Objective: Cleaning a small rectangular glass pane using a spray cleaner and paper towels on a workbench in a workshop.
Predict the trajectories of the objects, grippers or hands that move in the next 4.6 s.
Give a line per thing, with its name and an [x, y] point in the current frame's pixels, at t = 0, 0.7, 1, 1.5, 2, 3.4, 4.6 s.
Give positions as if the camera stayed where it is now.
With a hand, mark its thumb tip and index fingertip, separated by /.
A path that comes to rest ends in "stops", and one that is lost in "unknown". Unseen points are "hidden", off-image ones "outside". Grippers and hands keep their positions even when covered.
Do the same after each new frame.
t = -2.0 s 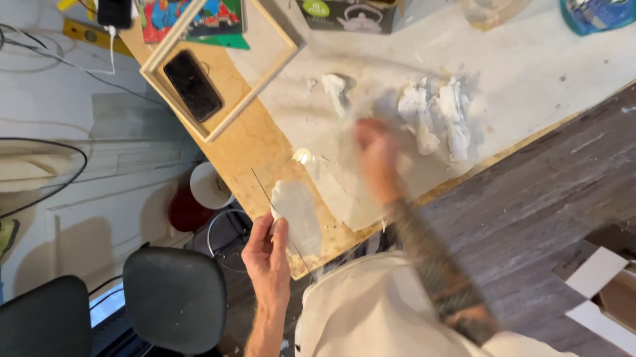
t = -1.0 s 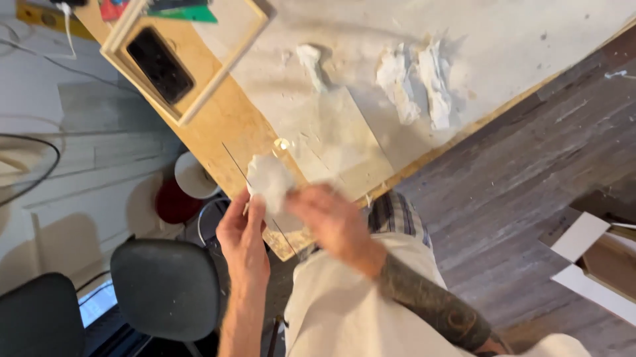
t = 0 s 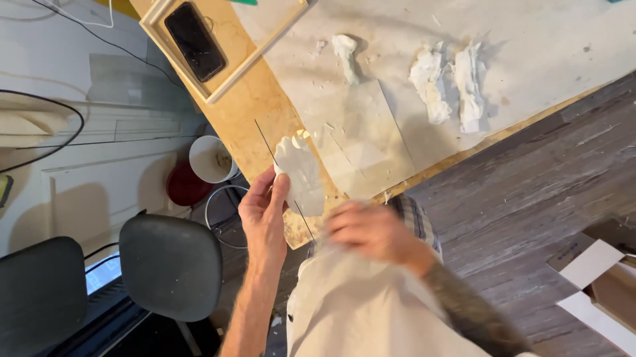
small rectangular glass pane: [340, 154] [336, 155] [337, 154] [340, 154] [349, 159] hidden [406, 147]
flat folded white paper towel: [299, 176] [296, 179] [298, 178] [293, 186] [306, 180] outside [389, 156]
large crumpled white paper towel: [389, 158] [382, 163] [370, 87] [518, 52] [537, 43] stops
left hand: [284, 179]/[284, 166] [281, 182]/[278, 172] [280, 186]/[278, 172] [278, 196]/[276, 181] [307, 180]/[302, 173] outside [381, 177]/[389, 171]
right hand: [333, 250]/[330, 245] [391, 177]/[386, 172] [384, 105]/[377, 96] [533, 71]/[537, 50] [558, 80]/[562, 56] [553, 79]/[539, 80] outside

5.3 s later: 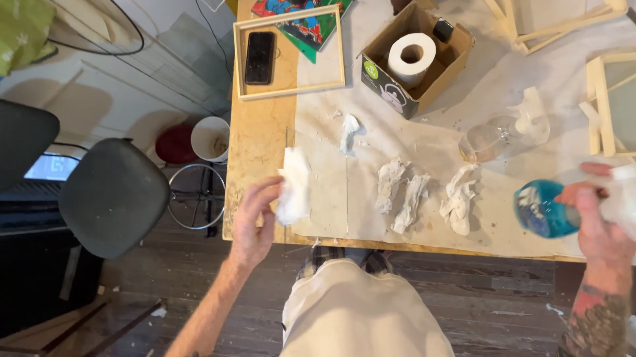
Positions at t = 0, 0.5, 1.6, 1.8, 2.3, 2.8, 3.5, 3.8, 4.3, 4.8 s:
small rectangular glass pane: [316, 188] [306, 190] [302, 195] [303, 194] [302, 197] [287, 193] [281, 187] [278, 183] [279, 188] [285, 193]
flat folded white paper towel: [294, 185] [279, 194] [272, 197] [271, 197] [264, 198] [256, 194] [248, 190] [247, 187] [236, 194] [254, 196]
blue spray cleaner bottle: [561, 206] [408, 235] [446, 268] [465, 280] [561, 210] [536, 203] stops
small blue-stained paper towel wad: [349, 133] [349, 133] [349, 133] [349, 133] [349, 133] [349, 133] [341, 170] [340, 169] [220, 158] [285, 175]
left hand: [268, 211]/[279, 190] [256, 197]/[266, 192] [233, 185]/[262, 191] [227, 184]/[264, 189] [224, 181]/[261, 183] [220, 182]/[257, 187] [213, 172]/[247, 179] [209, 175]/[244, 179] [202, 175]/[247, 179] [224, 185]/[252, 183]
right hand: [580, 184]/[574, 186] [375, 231]/[374, 224] [416, 256]/[420, 266] [438, 264]/[440, 269] [592, 194]/[597, 184] [441, 218]/[452, 214] [340, 165]/[343, 155] [339, 166]/[340, 158] [235, 165]/[227, 157] [285, 181]/[282, 174]

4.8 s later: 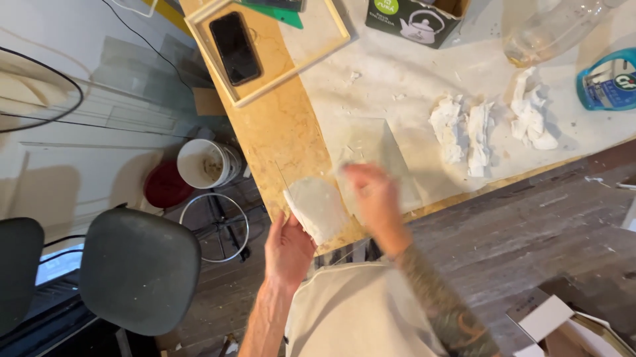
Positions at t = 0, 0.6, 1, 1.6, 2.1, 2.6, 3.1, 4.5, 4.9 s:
small blue-stained paper towel wad: [341, 171] [399, 165] [278, 246] [286, 267] [400, 190] [398, 163] [357, 163] [403, 102] [407, 75]
left hand: [279, 212]/[308, 196] [310, 214]/[312, 201] [301, 220]/[301, 210] [302, 216]/[304, 215] [302, 216]/[305, 213] [303, 216]/[304, 207] [303, 216]/[305, 210] [303, 215]/[310, 201] [300, 215]/[307, 203]
right hand: [347, 178]/[340, 171] [402, 169]/[398, 162] [319, 234]/[306, 229] [314, 272]/[303, 264] [407, 195]/[400, 188] [403, 170]/[397, 166] [366, 172]/[361, 167] [418, 96]/[419, 83] [454, 126]/[460, 111]

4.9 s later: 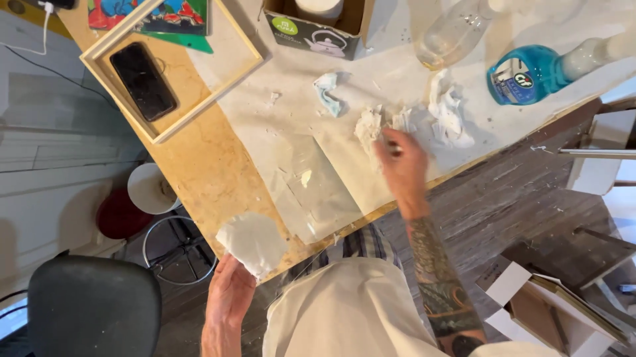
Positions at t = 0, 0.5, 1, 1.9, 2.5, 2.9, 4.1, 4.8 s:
large crumpled white paper towel: [448, 110] [448, 110] [448, 110] [448, 110] [448, 110] [448, 110] [310, 154] [309, 141]
ragged crumpled white paper towel: [370, 132] [327, 131] [174, 221] [290, 204] [316, 224] [361, 159] [352, 120] [352, 120]
left hand: [238, 253]/[246, 238] [239, 254]/[248, 242] [239, 256]/[243, 246] [241, 257]/[245, 249] [240, 252]/[248, 244] [238, 253]/[248, 237] [227, 266]/[230, 245] [229, 267]/[233, 250]
right hand: [376, 144]/[381, 128] [325, 147]/[321, 137] [207, 236]/[193, 227] [295, 227]/[287, 216] [320, 244]/[312, 232] [359, 182]/[356, 169] [302, 163]/[309, 152] [311, 154]/[309, 146]

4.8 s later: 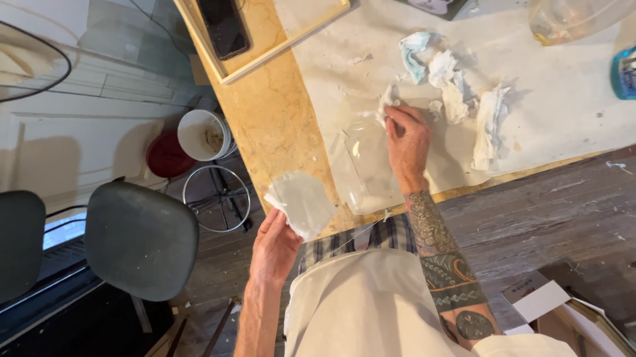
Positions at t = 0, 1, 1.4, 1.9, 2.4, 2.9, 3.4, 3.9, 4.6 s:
flat folded white paper towel: [301, 204] [300, 204] [296, 202] [290, 205] [292, 203] [299, 187] [298, 203] stops
large crumpled white paper towel: [388, 104] [301, 136] [365, 114] [291, 161] [398, 125] [277, 195] [399, 165] [343, 198] [409, 171]
right hand: [385, 119]/[386, 110] [324, 143]/[319, 134] [350, 142]/[339, 135] [323, 173]/[317, 162] [383, 153]/[384, 146] [349, 196]/[345, 186] [389, 191]/[382, 180] [357, 219]/[344, 211] [398, 190]/[391, 180]

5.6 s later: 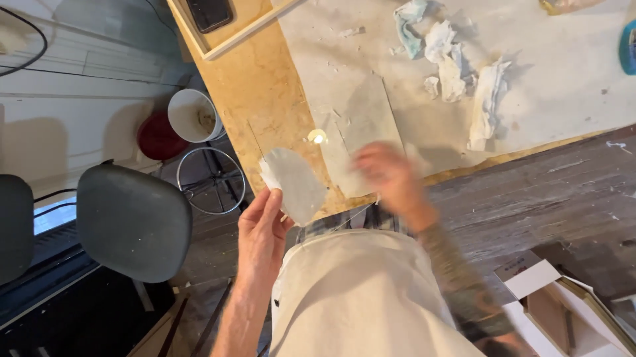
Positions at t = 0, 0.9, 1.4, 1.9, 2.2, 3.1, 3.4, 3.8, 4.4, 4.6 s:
flat folded white paper towel: [292, 184] [288, 183] [290, 180] [289, 173] [287, 182] [288, 181] [286, 178] stops
large crumpled white paper towel: [355, 164] [396, 160] [391, 142] [381, 72] [375, 81] [350, 139] [335, 168] [383, 126] [371, 110] [369, 94]
left hand: [275, 197]/[278, 186] [271, 194]/[275, 183] [273, 189]/[280, 177] [273, 190]/[281, 188] [273, 194]/[278, 183] [275, 189]/[274, 176] stops
right hand: [362, 180]/[356, 174] [382, 177]/[381, 173] [398, 145]/[390, 137] [390, 100]/[382, 91] [378, 106]/[374, 97] [350, 148]/[342, 141] [337, 163]/[330, 156] [389, 138]/[393, 126] [389, 120]/[386, 113] [384, 121]/[386, 108]

